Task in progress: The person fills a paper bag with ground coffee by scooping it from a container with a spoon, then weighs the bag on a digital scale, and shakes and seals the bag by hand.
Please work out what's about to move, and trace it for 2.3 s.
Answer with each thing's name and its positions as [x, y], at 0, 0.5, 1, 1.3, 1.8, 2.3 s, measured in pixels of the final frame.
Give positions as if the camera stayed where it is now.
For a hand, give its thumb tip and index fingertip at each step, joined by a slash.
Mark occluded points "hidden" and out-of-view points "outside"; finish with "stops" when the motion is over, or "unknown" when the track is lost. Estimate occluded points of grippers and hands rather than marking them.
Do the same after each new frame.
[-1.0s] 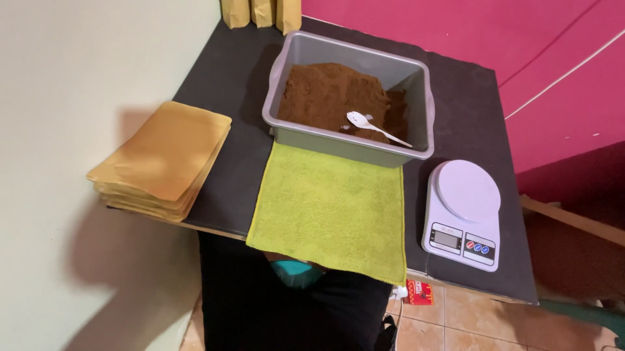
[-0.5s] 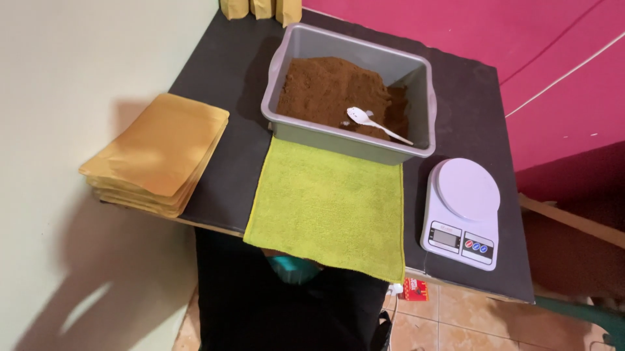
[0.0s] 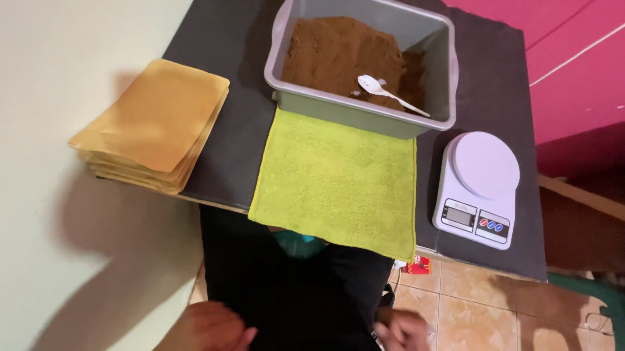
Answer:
brown kraft paper bag: [156, 114] [156, 114] [156, 114] [156, 114] [170, 99] [228, 171]
left hand: [257, 331]/[230, 341] [298, 290]/[286, 289] [279, 281]/[276, 272] [165, 206]/[179, 188] [134, 146]/[146, 128] [159, 237]/[162, 223]
right hand: [369, 321]/[395, 335] [310, 291]/[335, 287] [336, 283]/[350, 284] [359, 258]/[363, 265] [363, 254]/[365, 262] [364, 268]/[366, 277]

